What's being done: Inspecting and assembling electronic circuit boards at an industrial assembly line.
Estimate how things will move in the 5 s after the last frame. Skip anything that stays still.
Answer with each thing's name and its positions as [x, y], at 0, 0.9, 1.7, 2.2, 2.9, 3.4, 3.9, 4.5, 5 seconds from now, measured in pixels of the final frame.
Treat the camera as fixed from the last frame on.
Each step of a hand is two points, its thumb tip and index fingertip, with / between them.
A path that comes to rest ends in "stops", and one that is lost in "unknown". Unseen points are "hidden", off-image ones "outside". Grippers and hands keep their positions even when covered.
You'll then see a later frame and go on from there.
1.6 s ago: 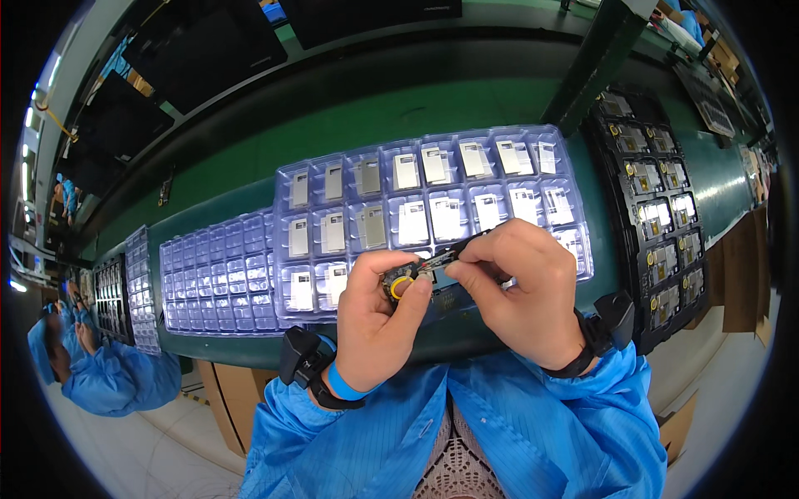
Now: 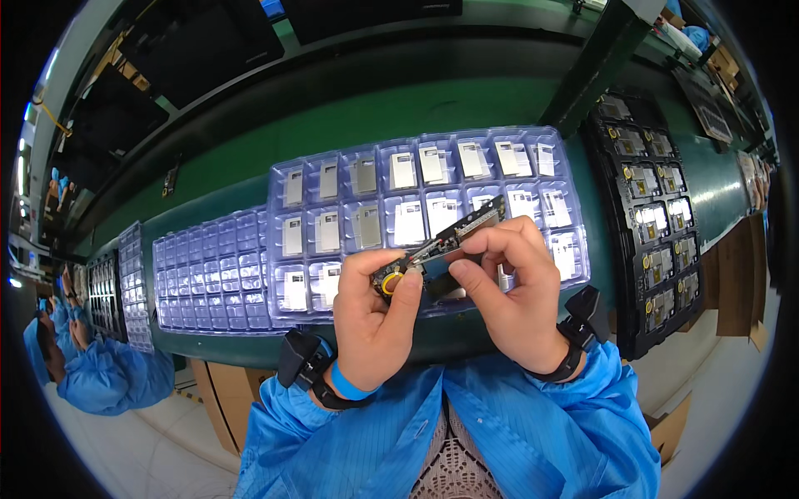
circuit board with yellow ring: [439, 254] [442, 260] [442, 265] [440, 270] [446, 280] [448, 279] [495, 272] [683, 126] [649, 109]
small metal shield cover: [438, 267] [441, 270] [443, 275] [438, 278] [441, 285] [437, 276] [475, 264] hidden hidden
left hand: [413, 278]/[396, 255] [417, 279]/[405, 259] [422, 289]/[409, 264] [416, 283]/[403, 265] [417, 287]/[406, 269] [425, 285]/[410, 258] [428, 280]/[405, 233] [190, 303]/[177, 299] [209, 333]/[208, 341]
right hand: [457, 269]/[466, 246] [460, 262]/[473, 252] [464, 262]/[475, 255] [460, 264]/[476, 251] [466, 274]/[476, 251] [461, 274]/[469, 245] [545, 251]/[539, 218] [691, 127]/[693, 132] [658, 102]/[656, 104]

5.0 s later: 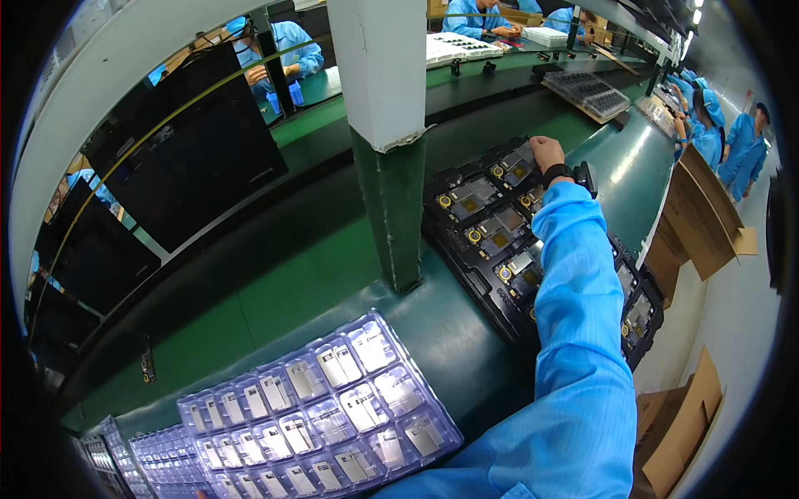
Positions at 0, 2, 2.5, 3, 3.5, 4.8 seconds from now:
stack of empty purple trays: [169, 464] [188, 481] [171, 479] [157, 466] outside outside
left hand: outside [185, 495]/[185, 485] [200, 465]/[161, 454] [203, 488]/[162, 465] [159, 464]/[120, 442] [264, 459]/[263, 452]

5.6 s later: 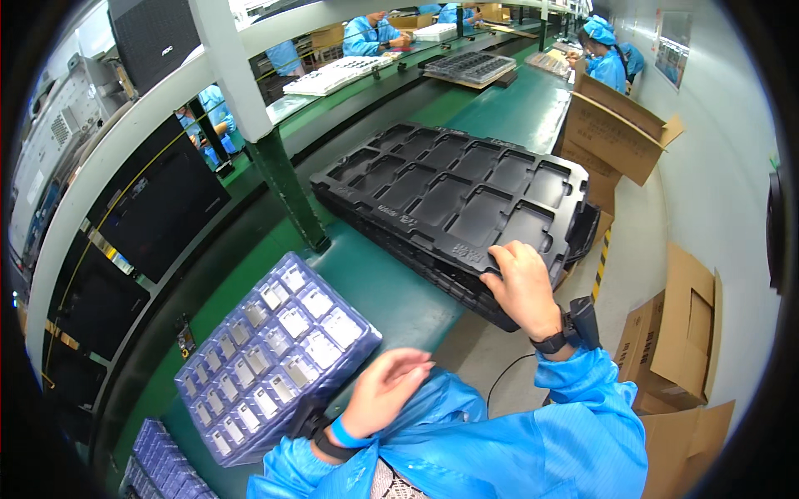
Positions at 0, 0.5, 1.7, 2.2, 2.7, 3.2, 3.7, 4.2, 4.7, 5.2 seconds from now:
circuit board with yellow ring: [186, 337] [186, 337] [186, 337] [186, 337] [227, 317] [211, 318] [136, 334] [227, 420] [307, 386] [269, 389]
black plastic compartment tray: [452, 193] [476, 205] [478, 178] [407, 211] [414, 207] [420, 204] [434, 209] [430, 225] stops
left hand: [419, 371]/[422, 355] [453, 273]/[455, 263] [125, 446]/[117, 427] [156, 370]/[156, 369] [208, 313]/[198, 321] [196, 317]/[196, 320] [121, 336]/[124, 337] [181, 428]/[175, 418] [266, 414]/[232, 385] [232, 411]/[210, 396]
right hand: [490, 277]/[496, 256] [466, 300]/[473, 286] [502, 191]/[498, 190] [361, 255]/[359, 255] [439, 266]/[431, 246] [434, 261]/[430, 245] [429, 263]/[421, 251] [352, 297]/[343, 273] [283, 369]/[273, 353] [299, 393]/[281, 373]

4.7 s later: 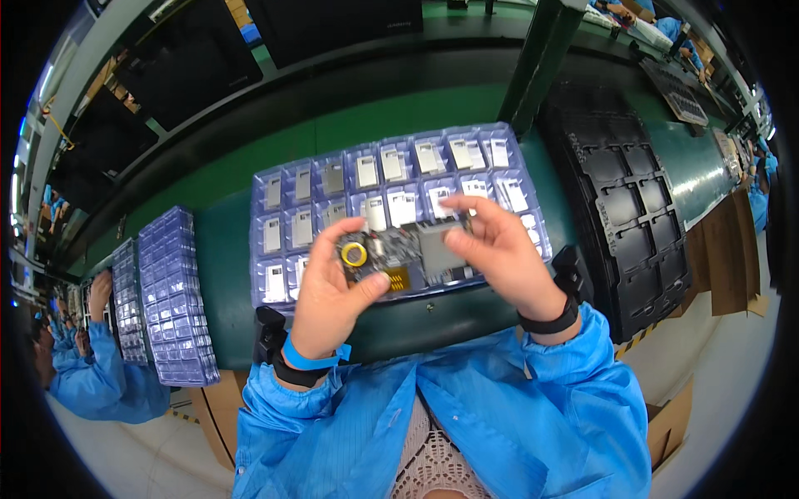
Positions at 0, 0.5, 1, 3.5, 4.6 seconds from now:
circuit board with yellow ring: [406, 256] [333, 219] [371, 235] [398, 240] [401, 241]
small metal shield cover: hidden [419, 259] [458, 202] [411, 235] [400, 250]
left hand: [388, 279]/[362, 219] [331, 249]/[305, 214] [370, 268]/[354, 218] [404, 273]/[383, 219] [386, 260]/[368, 242]
right hand: [451, 240]/[443, 212] [428, 270]/[427, 237] [456, 215]/[441, 210] [425, 226]/[427, 219] [425, 241]/[440, 207]

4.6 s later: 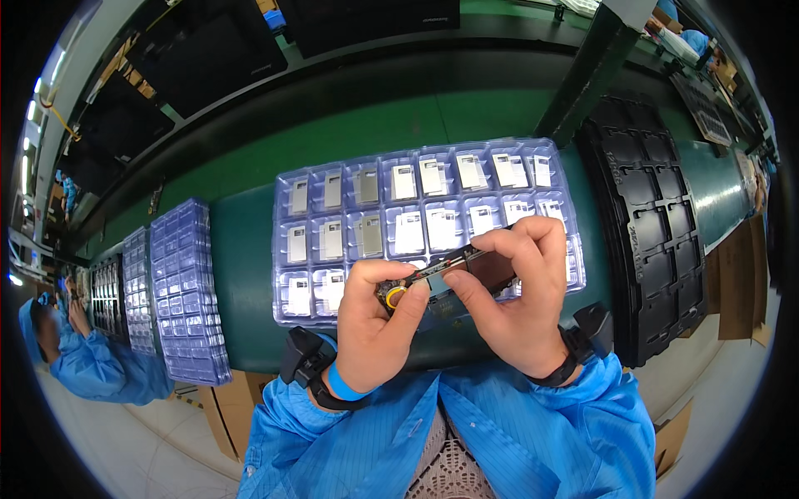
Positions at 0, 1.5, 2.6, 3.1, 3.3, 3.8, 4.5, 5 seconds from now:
circuit board with yellow ring: [443, 278] [444, 279] [648, 314] [657, 317] stops
stack of empty purple trays: [186, 291] [186, 291] [186, 291] [177, 308] [182, 300] [180, 299] [196, 281] [186, 299]
small metal shield cover: [438, 282] [448, 275] [647, 307] hidden hidden hidden hidden hidden
left hand: [422, 291]/[405, 271] [414, 282]/[398, 260] [300, 281]/[283, 237] [227, 306]/[202, 299] [223, 330]/[202, 323] [222, 339]/[206, 327] [205, 222]/[192, 222] [217, 194]/[193, 188]
right hand: [463, 272]/[484, 242] [481, 266]/[502, 217] [666, 309]/[673, 299] [644, 338]/[649, 326] [555, 329]/[554, 321] [474, 328]/[471, 325] [468, 327]/[464, 325] [467, 326]/[463, 324]

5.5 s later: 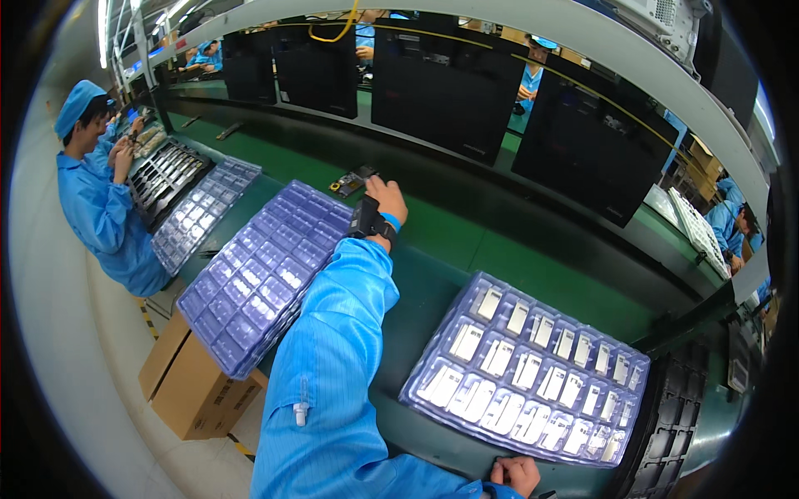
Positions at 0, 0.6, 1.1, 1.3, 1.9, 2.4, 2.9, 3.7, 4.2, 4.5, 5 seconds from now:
circuit board with yellow ring: [353, 181] [390, 175] [451, 215] [619, 347] outside [622, 466] [586, 450] [552, 443] stops
small metal shield cover: hidden hidden hidden hidden [607, 437] [601, 440] [609, 448] [549, 441] stops
left hand: [389, 195]/[386, 187] [378, 186]/[350, 182] [407, 181]/[407, 170] [459, 200]/[450, 161] [503, 396]/[511, 376] [519, 416]/[522, 388] [536, 433]/[542, 395] [528, 452]/[550, 415] [529, 453]/[553, 419] stops
right hand: [503, 463]/[507, 461] [500, 462]/[506, 457] [496, 465]/[499, 465] [496, 465]/[499, 462] [604, 447]/[615, 443] [594, 449]/[608, 445] [604, 454]/[612, 448] [561, 444]/[567, 434] stops

